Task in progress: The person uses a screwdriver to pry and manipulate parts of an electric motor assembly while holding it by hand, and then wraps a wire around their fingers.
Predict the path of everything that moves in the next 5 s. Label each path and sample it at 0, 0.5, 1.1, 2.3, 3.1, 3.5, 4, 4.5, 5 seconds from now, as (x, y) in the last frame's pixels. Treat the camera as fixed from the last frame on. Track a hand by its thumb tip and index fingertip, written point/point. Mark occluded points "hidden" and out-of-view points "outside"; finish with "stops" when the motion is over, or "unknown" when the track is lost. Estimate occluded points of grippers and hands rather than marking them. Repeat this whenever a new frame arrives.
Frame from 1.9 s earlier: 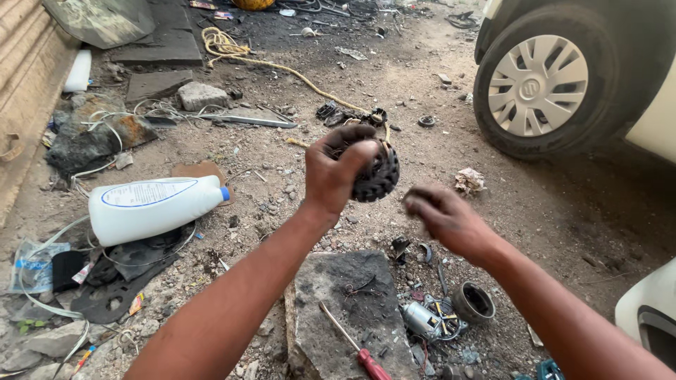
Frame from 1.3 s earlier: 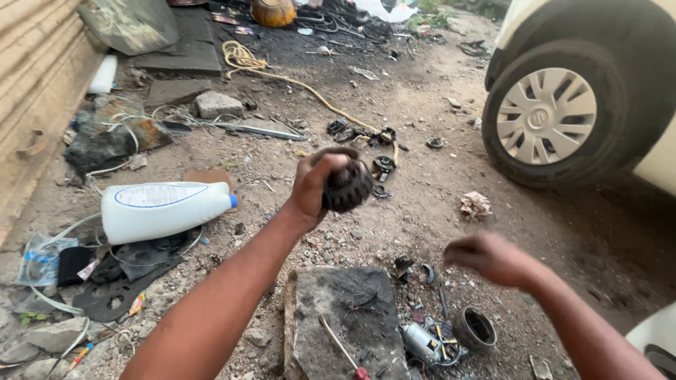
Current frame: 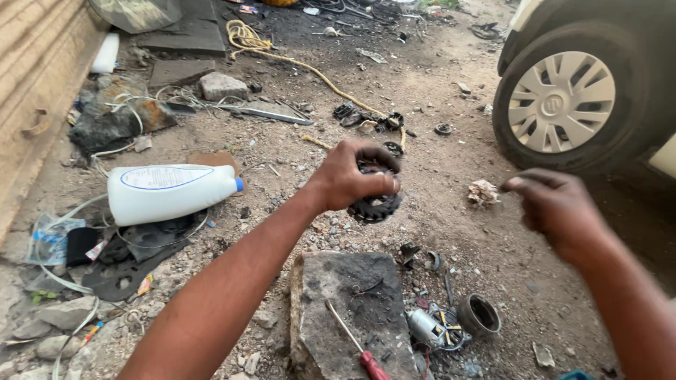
black slotted motor armature: (373, 194) (388, 181) (402, 180) (413, 192) (401, 180) (391, 192) (395, 198) (400, 206) (408, 188)
thin copper wire: (494, 191) hidden hidden hidden hidden (539, 156) (488, 180) (435, 205) hidden
left hand: (392, 187)/(393, 171) (403, 169)/(397, 148) (412, 166)/(411, 147) (429, 199)/(434, 143) (406, 161)/(407, 140) (409, 182)/(408, 149) (390, 180)/(427, 160) (406, 208)/(434, 176) (422, 182)/(421, 144)
right hand: (512, 188)/(503, 200) (455, 300)/(436, 291) (452, 211)/(443, 213) (427, 240)/(414, 238) (441, 253)/(436, 254) (554, 156)/(548, 155) (485, 218)/(476, 219) (445, 216)/(439, 231) (441, 282)/(436, 288)

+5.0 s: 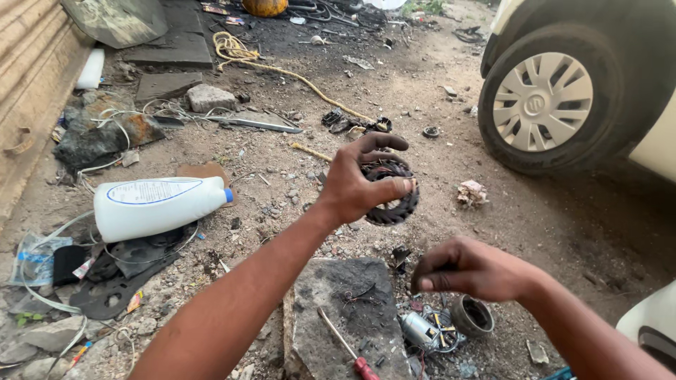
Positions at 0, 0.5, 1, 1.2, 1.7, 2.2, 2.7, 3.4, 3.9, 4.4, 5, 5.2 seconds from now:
black slotted motor armature: (389, 193) (365, 186) (343, 191) (351, 181) (337, 196) (349, 209) (376, 215) (378, 193) (368, 205) (354, 192) (311, 172) (328, 178)
thin copper wire: hidden hidden hidden hidden hidden (543, 176) (407, 221) (449, 201) (481, 187) hidden hidden hidden
left hand: (402, 187)/(400, 149) (366, 164)/(374, 144) (360, 184)/(348, 162) (355, 159)/(345, 144) (345, 178)/(353, 161) (357, 208)/(369, 188) (387, 219)/(399, 198) (393, 181)/(389, 164) (382, 205)/(385, 187) (369, 185)/(364, 170) (301, 147)/(305, 152) (326, 153)/(323, 157)
right hand: (426, 286)/(422, 292) (444, 242)/(438, 253) (521, 282)/(515, 297) (474, 324)/(496, 335) (520, 217)/(509, 223) (582, 175)/(576, 174) (431, 234)/(417, 226) (422, 289)/(422, 298) (501, 183)/(493, 184) (544, 216)/(537, 216) (504, 266)/(502, 274) (503, 291)/(498, 297)

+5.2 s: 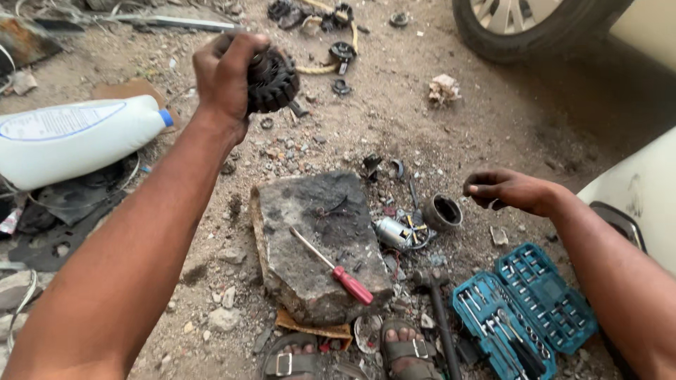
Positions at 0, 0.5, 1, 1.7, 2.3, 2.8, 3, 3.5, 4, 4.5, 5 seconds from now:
black slotted motor armature: (268, 80) (315, 104) (330, 122) (340, 127) (346, 121) (344, 127) (350, 126) (349, 115) (355, 117) (331, 104) (320, 78)
thin copper wire: hidden hidden (361, 120) (364, 122) (374, 120) (384, 140) (388, 135) (385, 113) (384, 127) hidden hidden
left hand: (259, 44)/(256, 51) (318, 77)/(325, 63) (341, 83)/(348, 81) (351, 74)/(358, 67) (350, 63)/(356, 57) (350, 61)/(370, 64) (357, 65)/(376, 65) (356, 44)/(370, 50) (349, 47)/(357, 48) (321, 44)/(330, 41) (295, 28)/(303, 23)
right hand: (470, 189)/(465, 195) (446, 145)/(435, 132) (369, 139)/(363, 104) (370, 134)/(371, 117) (382, 134)/(379, 123) (396, 155)/(425, 116) (398, 155)/(427, 120) (390, 146)/(386, 100) (392, 138)/(391, 124) (433, 89)/(435, 71) (436, 128)/(432, 121)

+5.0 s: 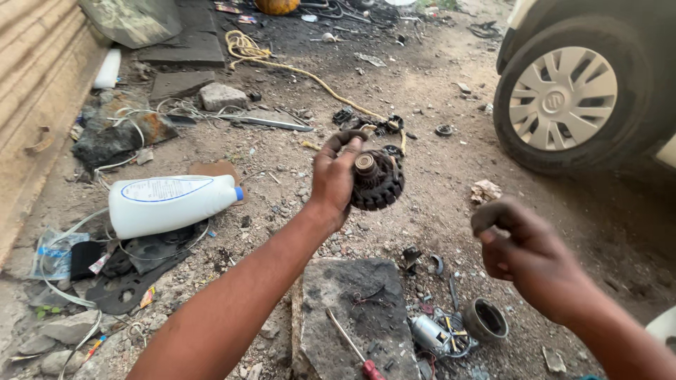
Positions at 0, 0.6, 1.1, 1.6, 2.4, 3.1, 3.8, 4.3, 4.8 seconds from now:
black slotted motor armature: (375, 179) (372, 187) (357, 214) (381, 199) (391, 195) (388, 200) (389, 224) (373, 194) (381, 220)
left hand: (361, 144)/(367, 140) (359, 153)/(371, 150) (359, 189)/(370, 185) (375, 159)/(383, 153) (390, 153)/(399, 150) (382, 156)/(392, 153) (397, 179)/(407, 173) (366, 148)/(374, 142) (392, 182)/(400, 175)
right hand: (475, 231)/(470, 224) (537, 279)/(540, 298) (603, 226)/(599, 236) (518, 273)/(497, 252) (452, 197)/(439, 209) (444, 254)/(421, 235) (486, 181)/(473, 195) (437, 281)/(423, 255) (459, 226)/(461, 240)

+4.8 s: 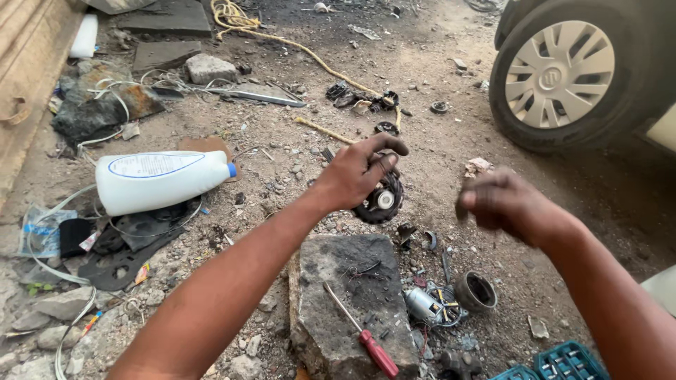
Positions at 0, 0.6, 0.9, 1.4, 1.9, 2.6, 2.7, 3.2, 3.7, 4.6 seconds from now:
black slotted motor armature: (379, 198) (370, 207) (367, 175) (402, 177) (390, 179) (362, 175) (364, 172) (397, 169) (385, 179) (370, 207)
left hand: (391, 160)/(399, 154) (384, 174)/(391, 171) (361, 135)/(370, 133) (398, 134)/(408, 132) (389, 138)/(401, 134) (359, 139)/(368, 133) (361, 132)/(369, 126) (393, 128)/(403, 122) (384, 139)/(392, 137) (390, 175)/(399, 170)
right hand: (458, 204)/(458, 219) (538, 173)/(525, 183) (498, 327)/(506, 335) (433, 218)/(424, 237) (466, 324)/(489, 332) (562, 319)/(554, 322) (517, 314)/(496, 300) (435, 212)/(422, 220) (464, 289)/(468, 301) (580, 177)/(559, 182)

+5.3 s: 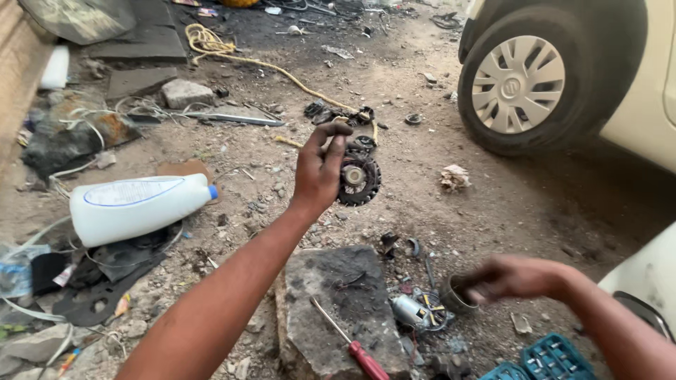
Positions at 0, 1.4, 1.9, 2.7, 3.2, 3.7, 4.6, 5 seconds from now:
black slotted motor armature: (356, 179) (364, 218) (335, 227) (329, 254) (324, 189) (380, 194) (367, 203) (371, 191)
thin copper wire: hidden hidden (521, 177) (586, 187) hidden hidden hidden hidden
left hand: (343, 139)/(350, 134) (365, 186)/(374, 183) (348, 194)/(356, 193) (351, 231)/(358, 232) (310, 158)/(314, 155) (367, 152)/(374, 150) (368, 166)/(374, 166) (354, 153)/(362, 151)
right hand: (472, 293)/(457, 283) (477, 255)/(473, 269) (541, 192)/(526, 198) (591, 216)/(586, 217) (531, 320)/(524, 318) (403, 216)/(398, 229) (480, 197)/(473, 215) (458, 278)/(454, 295)

